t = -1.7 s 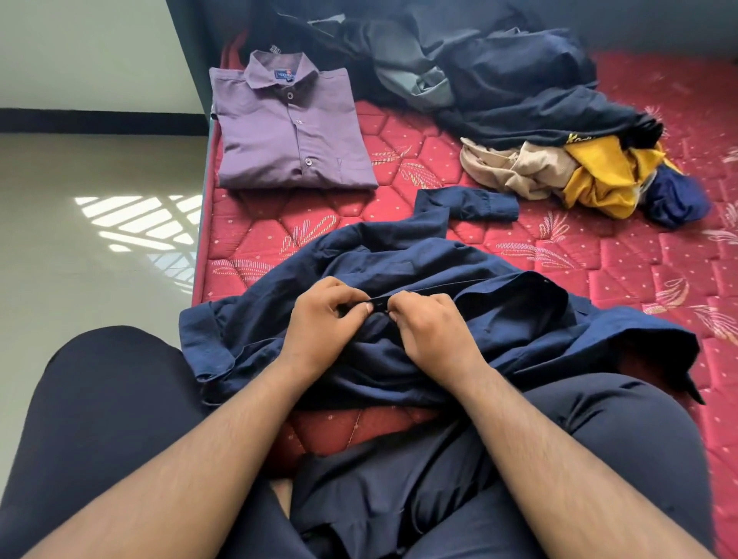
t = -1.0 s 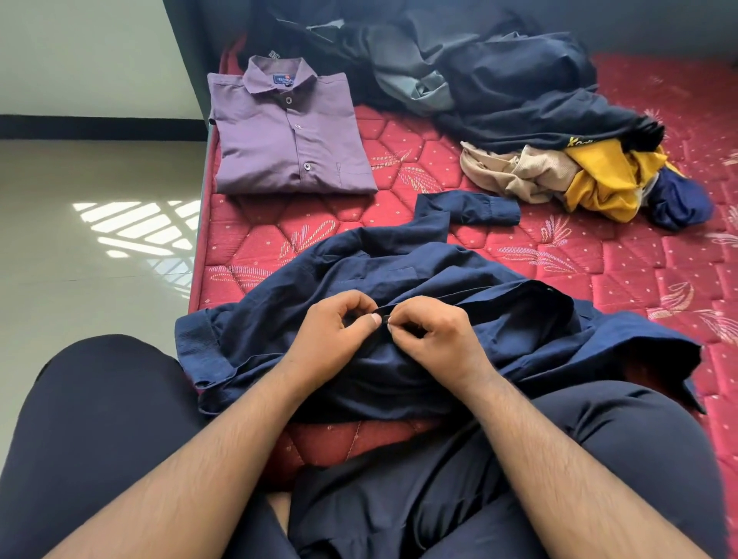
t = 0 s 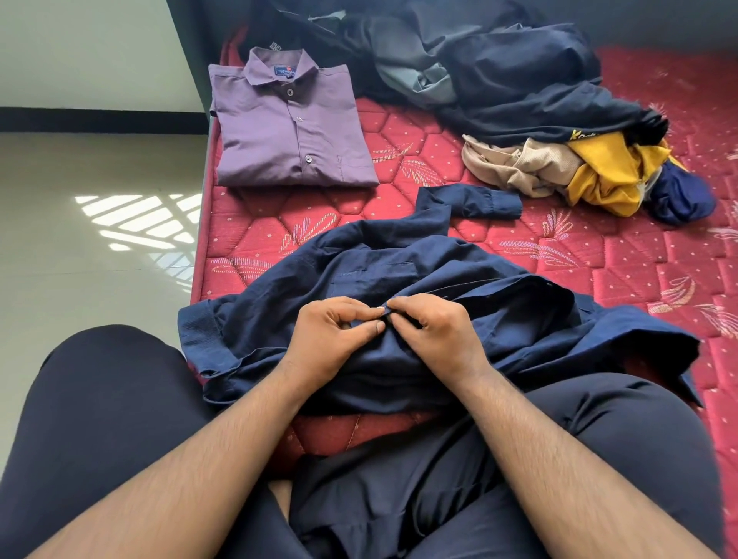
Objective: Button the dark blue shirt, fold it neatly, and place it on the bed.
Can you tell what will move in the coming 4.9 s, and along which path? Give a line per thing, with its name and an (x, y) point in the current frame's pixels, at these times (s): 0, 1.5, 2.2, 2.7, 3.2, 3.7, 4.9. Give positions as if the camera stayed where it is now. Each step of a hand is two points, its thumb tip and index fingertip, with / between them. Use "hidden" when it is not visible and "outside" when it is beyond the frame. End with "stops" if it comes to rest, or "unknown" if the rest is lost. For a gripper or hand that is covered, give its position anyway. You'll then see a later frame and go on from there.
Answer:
dark blue button-up shirt: (401, 288) (406, 294) (400, 297) (398, 298) (396, 295) (392, 306) (403, 303)
left hand: (380, 324)/(383, 306) (381, 311)/(382, 304) (370, 326)/(384, 324) (376, 332)/(394, 318) (382, 332)/(399, 305) (319, 331)/(337, 325) (399, 333)/(396, 337)
right hand: (393, 311)/(389, 302) (398, 330)/(391, 331) (405, 328)/(401, 327) (401, 329)/(401, 332) (400, 311)/(403, 317) (404, 344)/(413, 332) (423, 337)/(417, 334)

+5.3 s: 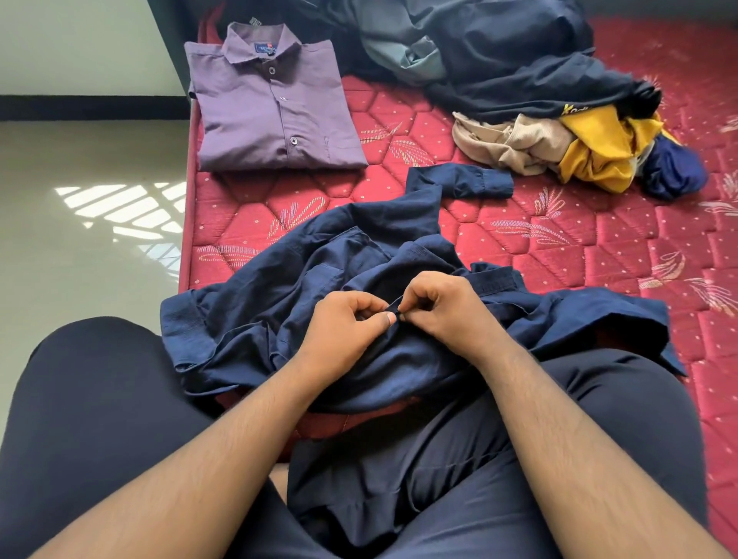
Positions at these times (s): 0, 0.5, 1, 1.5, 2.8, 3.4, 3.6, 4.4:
dark blue button-up shirt: (390, 286) (386, 288) (389, 287) (388, 290) (384, 293) (395, 297) (419, 301) (386, 291)
left hand: (391, 315)/(393, 314) (391, 329)/(395, 320) (384, 318)/(391, 302) (389, 318)/(395, 311) (333, 309)/(340, 299) (349, 334)/(360, 308) (415, 276)/(402, 265) (376, 290)/(377, 292)
right hand: (407, 314)/(404, 312) (404, 314)/(403, 312) (404, 310)/(406, 309) (400, 311)/(415, 315) (409, 308)/(407, 311) (436, 286)/(438, 286) (438, 281)/(438, 282) (404, 298)/(398, 297)

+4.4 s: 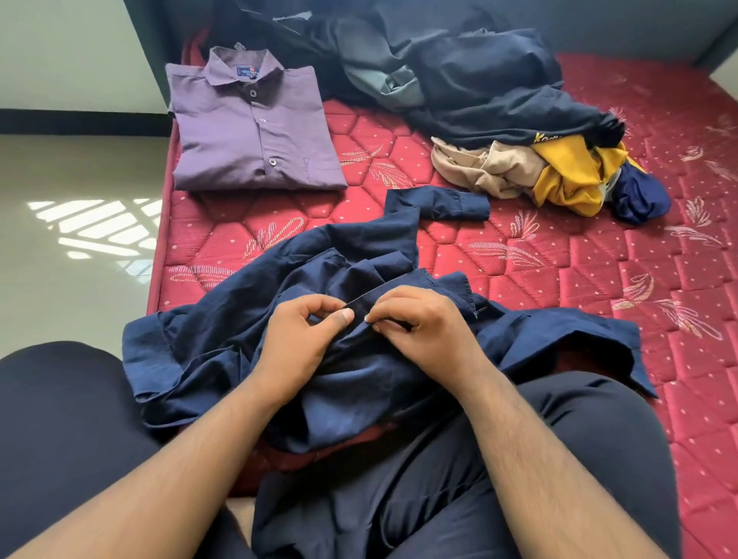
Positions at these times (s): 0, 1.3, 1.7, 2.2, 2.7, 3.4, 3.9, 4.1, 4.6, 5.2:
dark blue button-up shirt: (360, 313) (357, 309) (352, 310) (348, 315) (365, 303) (373, 297) (358, 328) (349, 319) outside (406, 214)
left hand: (350, 313)/(351, 315) (354, 331)/(359, 328) (355, 336)/(354, 330) (353, 344)/(361, 333) (359, 326)/(364, 314) (368, 318)/(371, 300) (332, 276)/(336, 255) (315, 286)/(317, 275) unknown
right hand: (377, 321)/(371, 320) (369, 319)/(359, 321) (368, 331)/(365, 338) (368, 345)/(357, 325) (374, 315)/(385, 319) (386, 310)/(397, 311) (383, 331)/(400, 344) (380, 308)/(392, 289) outside (437, 290)/(425, 286)

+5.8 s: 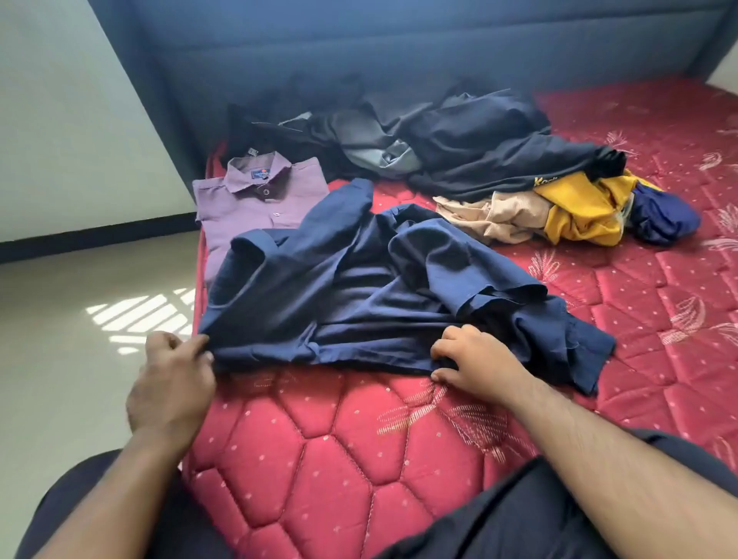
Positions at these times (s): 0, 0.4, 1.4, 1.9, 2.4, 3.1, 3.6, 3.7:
dark blue button-up shirt: (381, 294) (377, 293) (403, 79) outside outside (333, 169) (359, 284) (360, 285)
left hand: (206, 356)/(201, 340) (328, 373)/(340, 356) outside unknown
right hand: (431, 373)/(433, 359) (442, 358)/(437, 349) outside outside outside (545, 85)/(499, 101) (470, 358)/(457, 347) (472, 366)/(465, 355)

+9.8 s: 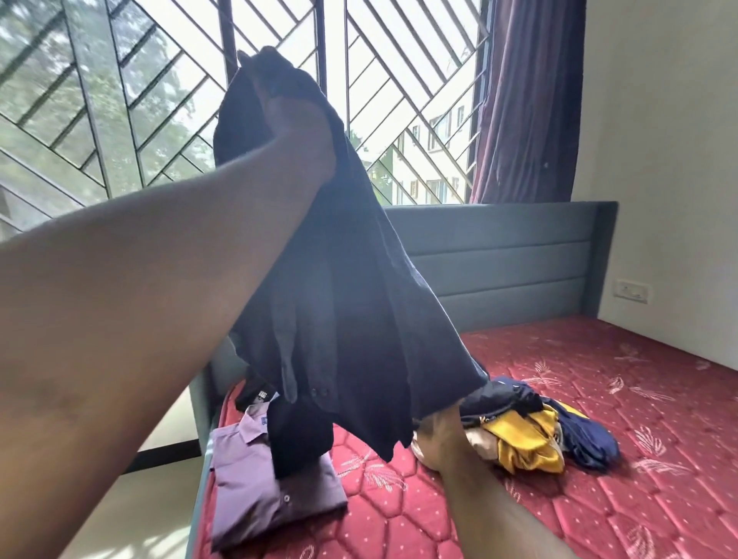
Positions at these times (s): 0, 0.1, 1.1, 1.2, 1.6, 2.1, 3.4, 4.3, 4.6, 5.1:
dark blue button-up shirt: hidden hidden hidden (330, 365) (352, 393) (372, 268) outside outside outside outside

